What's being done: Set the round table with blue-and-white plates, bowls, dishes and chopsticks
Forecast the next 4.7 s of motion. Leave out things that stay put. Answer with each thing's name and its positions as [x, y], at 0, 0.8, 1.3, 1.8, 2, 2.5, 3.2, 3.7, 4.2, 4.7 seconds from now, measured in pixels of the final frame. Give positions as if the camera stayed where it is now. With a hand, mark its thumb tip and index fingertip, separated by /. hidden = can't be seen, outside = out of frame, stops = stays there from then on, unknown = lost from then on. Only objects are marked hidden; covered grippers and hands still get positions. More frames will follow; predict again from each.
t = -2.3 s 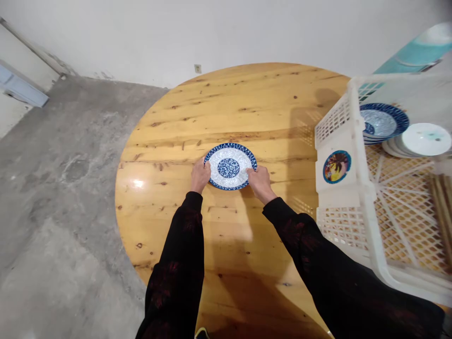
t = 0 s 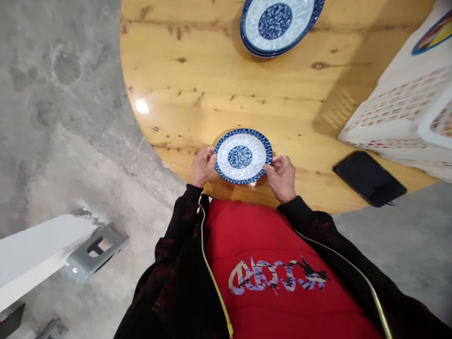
blue-and-white patterned plate: [242, 156] [237, 152] [232, 150] [228, 149] [223, 148] [225, 149] [222, 149] [220, 152] [223, 148] [223, 148]
left hand: [213, 156]/[216, 157] [210, 150]/[213, 150] [206, 147]/[207, 145] [201, 145]/[203, 144] [197, 145]/[200, 143] [197, 146]/[200, 144] [195, 146]/[199, 144] [195, 147]/[198, 146] [179, 146]/[181, 145] [193, 217]/[192, 212]
right hand: [264, 165]/[272, 163] [261, 160]/[267, 157] [255, 159]/[260, 157] [250, 159]/[255, 157] [245, 159]/[250, 156] [245, 159]/[251, 157] [239, 157]/[248, 156] [241, 159]/[246, 157] [255, 171]/[257, 173] [258, 228]/[256, 226]

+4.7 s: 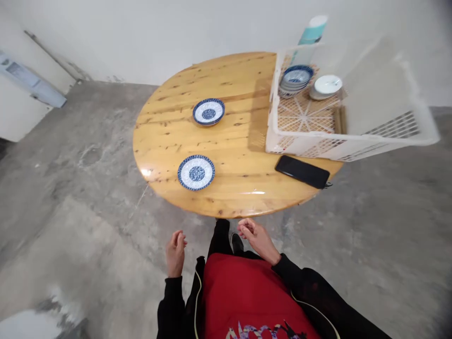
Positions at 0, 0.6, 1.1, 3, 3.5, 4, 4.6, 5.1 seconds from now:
blue-and-white patterned plate: [208, 112] [208, 112] [208, 112] [213, 112] [202, 102] [153, 132] [130, 143] [150, 127]
left hand: [182, 229]/[183, 230] [137, 259]/[143, 256] [110, 230]/[118, 227] [203, 105]/[202, 105] [195, 96]/[193, 95] [149, 121]/[148, 123] [129, 131]/[128, 132] [151, 115]/[149, 115]
right hand: [238, 224]/[239, 226] [181, 240]/[188, 239] [136, 235]/[138, 236] [222, 123]/[223, 123] [207, 116]/[207, 116] [154, 142]/[154, 144] [127, 153]/[130, 156] [147, 139]/[148, 140]

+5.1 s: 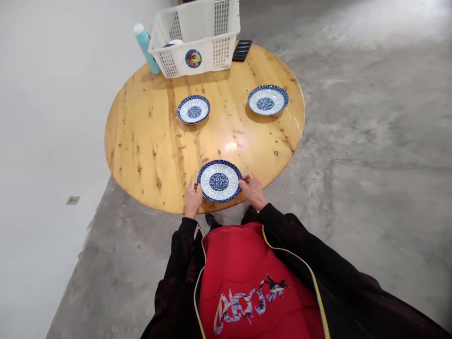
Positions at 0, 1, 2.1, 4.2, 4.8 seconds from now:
blue-and-white patterned plate: [220, 182] [218, 170] [218, 167] [219, 171] [219, 171]
blue-and-white patterned plate: [194, 110] [194, 110] [194, 110] [179, 114] [164, 196]
left hand: [199, 185]/[200, 188] [200, 176]/[201, 178] [200, 174]/[201, 177] [162, 122]/[162, 112] [147, 200]/[149, 190]
right hand: [240, 181]/[241, 181] [238, 172]/[239, 171] [236, 167]/[238, 167] [195, 128]/[198, 126] [176, 200]/[180, 197]

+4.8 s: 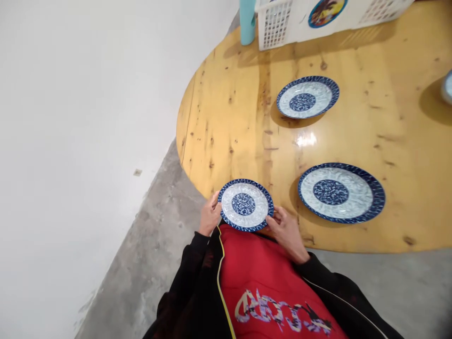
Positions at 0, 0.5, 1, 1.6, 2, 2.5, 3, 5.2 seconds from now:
blue-and-white patterned plate: [244, 204] [230, 163] [225, 150] [226, 148] [227, 148] [218, 141] [219, 143] [218, 150]
left hand: [222, 202]/[223, 190] [212, 158]/[218, 151] [212, 141]/[220, 136] [208, 137]/[212, 139] [211, 140]/[207, 143] [203, 133]/[199, 135] [204, 136]/[199, 138] [201, 120]/[204, 124]
right hand: [263, 215]/[265, 211] [237, 176]/[242, 175] [230, 165]/[234, 162] [228, 167]/[229, 171] [228, 162]/[229, 164] [220, 156]/[218, 157] [223, 159]/[220, 159] [299, 110]/[300, 110]

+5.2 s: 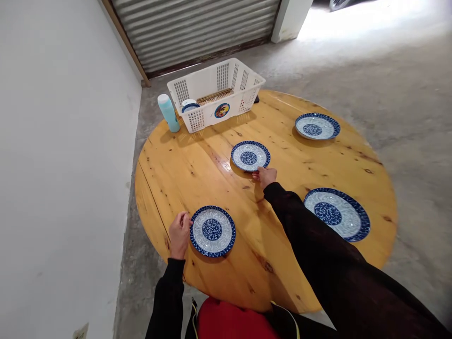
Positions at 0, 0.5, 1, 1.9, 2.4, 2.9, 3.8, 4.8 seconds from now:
blue-and-white patterned plate: [250, 156] [250, 158] [238, 172] [168, 174] [168, 172] [168, 167] stops
left hand: [188, 214]/[191, 216] [238, 167]/[239, 172] [225, 182]/[226, 183] [164, 183]/[162, 184] [162, 180]/[161, 183] [163, 173]/[162, 176] [164, 175]/[166, 177] [153, 222]/[156, 223]

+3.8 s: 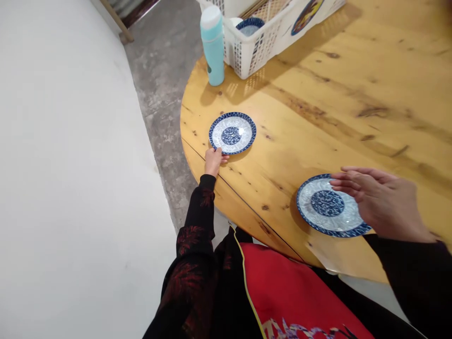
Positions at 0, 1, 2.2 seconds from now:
left hand: [220, 148]/[223, 150] [240, 209]/[240, 210] [306, 211]/[301, 221]
right hand: [340, 173]/[343, 172] [398, 253]/[383, 249] outside

